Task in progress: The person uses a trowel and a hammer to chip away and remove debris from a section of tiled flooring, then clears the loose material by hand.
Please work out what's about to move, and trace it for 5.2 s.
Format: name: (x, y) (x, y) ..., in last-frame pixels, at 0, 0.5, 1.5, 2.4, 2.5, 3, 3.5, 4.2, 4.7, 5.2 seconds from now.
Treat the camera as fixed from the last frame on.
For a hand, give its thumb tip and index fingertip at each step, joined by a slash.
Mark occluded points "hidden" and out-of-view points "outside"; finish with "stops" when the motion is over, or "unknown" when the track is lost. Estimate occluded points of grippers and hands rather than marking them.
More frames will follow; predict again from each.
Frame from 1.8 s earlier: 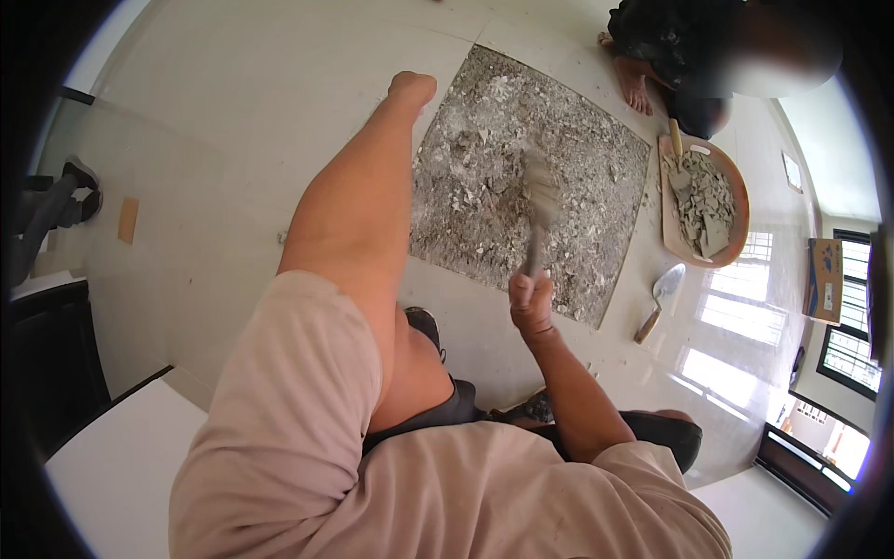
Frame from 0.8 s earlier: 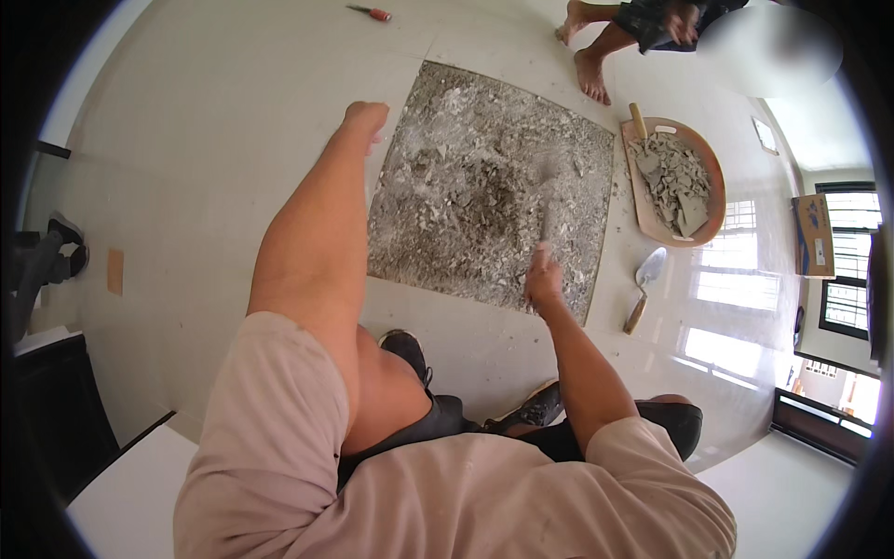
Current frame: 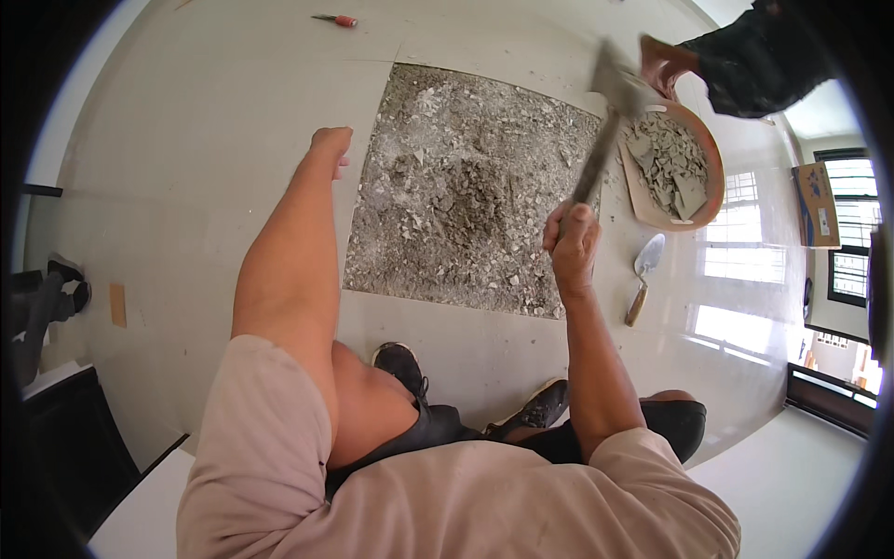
hatchet-style chipping hammer: (601, 150) (529, 221) (580, 92) (492, 158) (510, 86) (487, 101) (479, 137) (477, 79) (477, 72) (467, 175)
left hand: (353, 128)/(342, 135) (371, 113)/(364, 121) (404, 127)/(388, 137) (403, 128)/(388, 141) (398, 126)/(384, 141) (386, 129)/(375, 148) (383, 127)/(373, 145) (386, 126)/(375, 145) (377, 116)/(370, 136) (381, 116)/(371, 136)
right hand: (576, 209)/(553, 235) (534, 240)/(520, 275) (549, 160)/(538, 184) (498, 191)/(498, 226) (508, 149)/(501, 182) (494, 162)/(493, 190) (485, 180)/(485, 215) (461, 158)/(462, 179) (485, 136)/(479, 174) (476, 209)/(485, 244)

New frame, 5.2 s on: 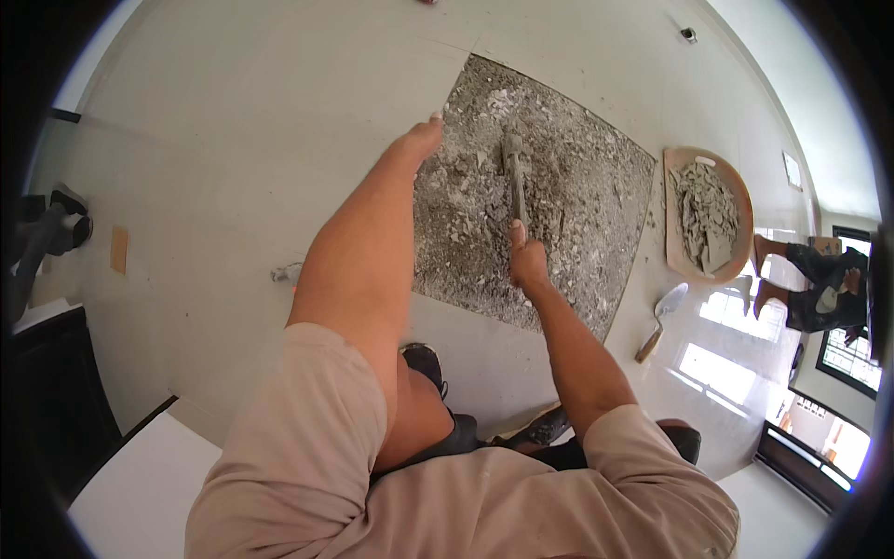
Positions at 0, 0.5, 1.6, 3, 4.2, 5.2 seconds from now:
hatchet-style chipping hammer: (517, 184) (541, 177) (557, 192) (558, 208) (575, 275) (587, 239)
left hand: (445, 105)/(426, 122) (405, 105)/(387, 121) (445, 105)/(421, 118) (439, 88)/(416, 102) (449, 102)/(437, 124) (458, 92)/(443, 112)
right hand: (521, 222)/(520, 257) (560, 208)/(570, 240) (578, 232)/(597, 241) (569, 249)/(583, 264) (581, 296)/(553, 318) (588, 253)/(570, 267)

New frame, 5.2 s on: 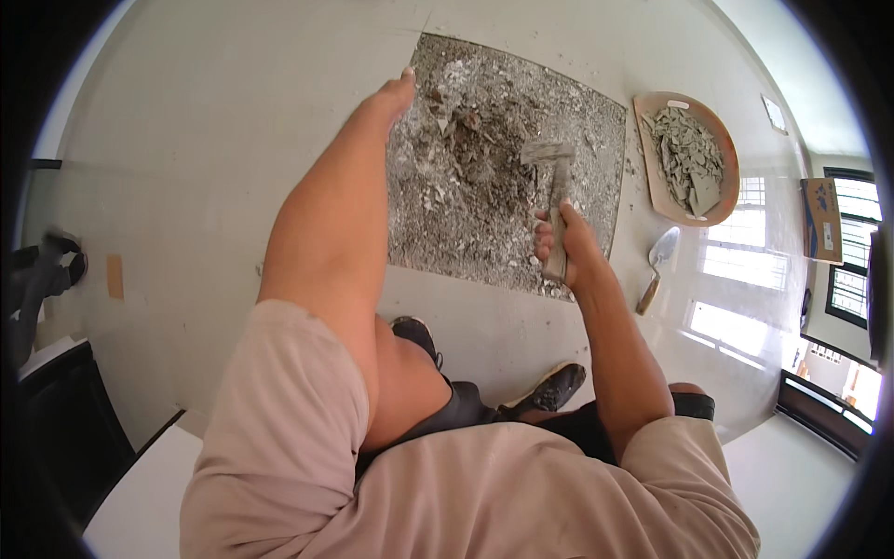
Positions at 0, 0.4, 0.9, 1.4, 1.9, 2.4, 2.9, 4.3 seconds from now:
hatchet-style chipping hammer: (559, 189) (522, 220) (516, 188) (508, 152) (548, 141) (510, 170) (555, 174) (526, 145)
left hand: (412, 70)/(403, 93) (409, 68)/(402, 95) (388, 64)/(381, 88) (358, 66)/(353, 88) (354, 58)/(355, 78) (351, 55)/(360, 77) (352, 61)/(353, 85) (392, 56)/(397, 80)
right hand: (563, 203)/(547, 219) (536, 286)/(549, 289) (511, 257)/(512, 265) (492, 237)/(492, 241) (527, 225)/(508, 250) (514, 219)/(521, 242) (547, 196)/(533, 220) (525, 192)/(533, 202)

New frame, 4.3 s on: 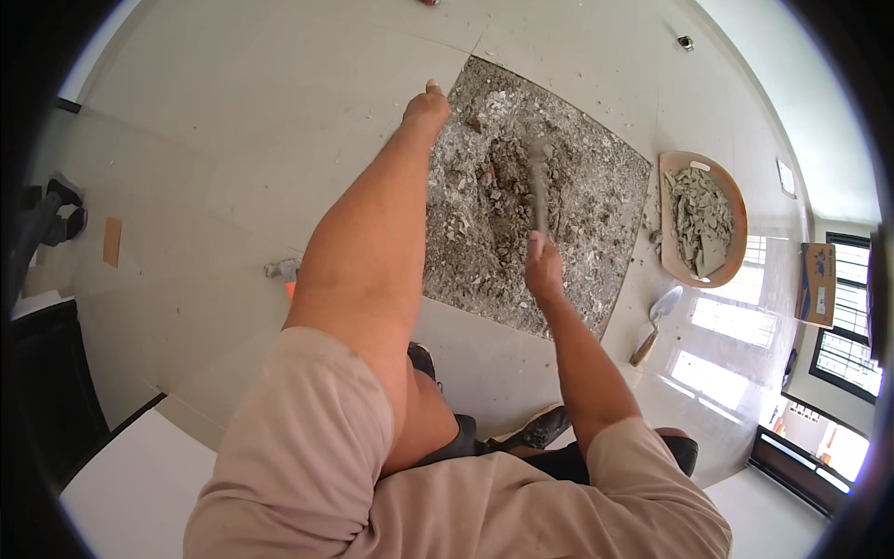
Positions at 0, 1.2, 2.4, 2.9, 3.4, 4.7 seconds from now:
hatchet-style chipping hammer: (539, 189) (533, 207) (702, 194) (532, 207) (529, 226) (560, 315)
left hand: (424, 80)/(423, 104) (393, 81)/(384, 103) (428, 104)/(426, 135) (477, 122)/(460, 138) (485, 123)/(467, 145) (469, 163)/(479, 152)
right hand: (533, 236)/(537, 245) (529, 228)/(519, 249) (614, 193)/(606, 201) (513, 233)/(510, 247) (506, 249)/(502, 268) (551, 349)/(554, 359)

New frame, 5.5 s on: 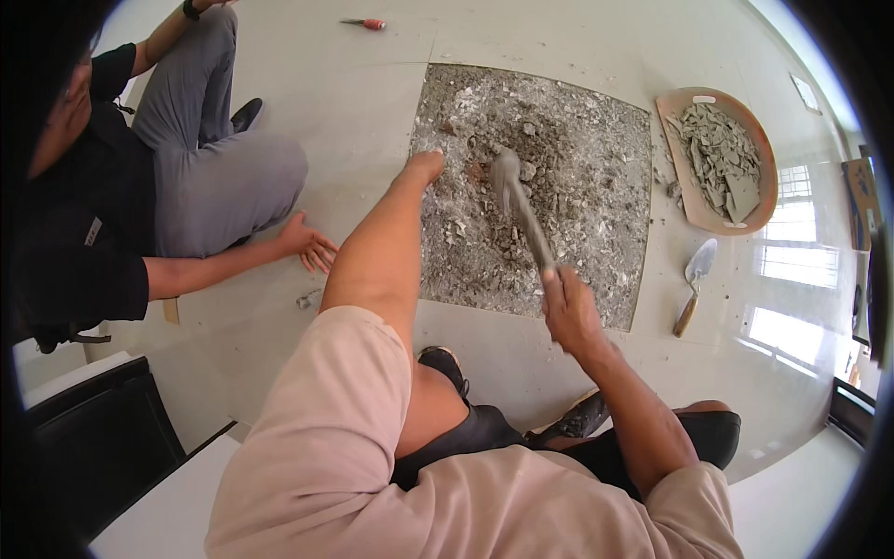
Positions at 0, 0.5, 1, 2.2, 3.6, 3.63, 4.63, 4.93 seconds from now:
hatchet-style chipping hammer: (527, 221) (505, 197) (531, 214) (585, 220) (582, 245) (587, 231) (605, 190) (595, 230)
left hand: (438, 150)/(429, 160) (434, 156)/(424, 167) (459, 172)/(454, 161) (529, 186)/(522, 169) (536, 201)/(530, 183) (535, 198)/(529, 181) (519, 174)/(510, 161) (539, 175)/(536, 162)
right hand: (546, 275)/(554, 286) (506, 222)/(501, 244) (553, 244)/(537, 271) (587, 263)/(588, 281) (579, 288)/(584, 303) (580, 284)/(585, 297) (604, 241)/(594, 264) (591, 263)/(593, 281)

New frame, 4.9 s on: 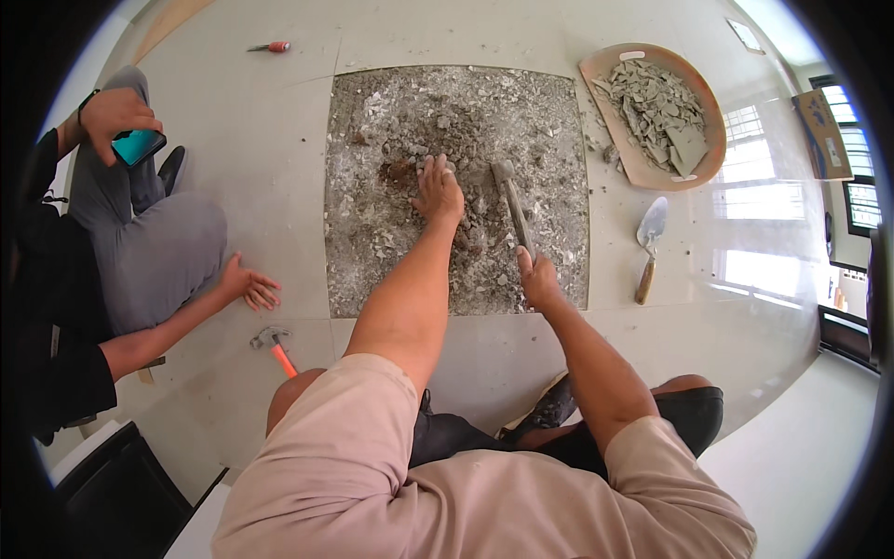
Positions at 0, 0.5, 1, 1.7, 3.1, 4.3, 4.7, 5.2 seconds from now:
hatchet-style chipping hammer: (515, 212) (503, 211) (508, 216) (496, 209) (506, 197) (483, 219) (483, 224) (506, 227)
left hand: (446, 170)/(442, 157) (438, 170)/(433, 158) (425, 166)/(424, 157) (427, 178)/(421, 165) (419, 171)/(418, 164) (413, 179)/(420, 177) (411, 183)/(411, 172) (427, 183)/(429, 172)
right hand: (518, 248)/(526, 264) (513, 245)/(519, 270) (511, 238)/(497, 273) (501, 242)/(515, 250) (514, 226)/(529, 238) (475, 237)/(482, 252) (486, 241)/(490, 254) (489, 253)/(493, 271)

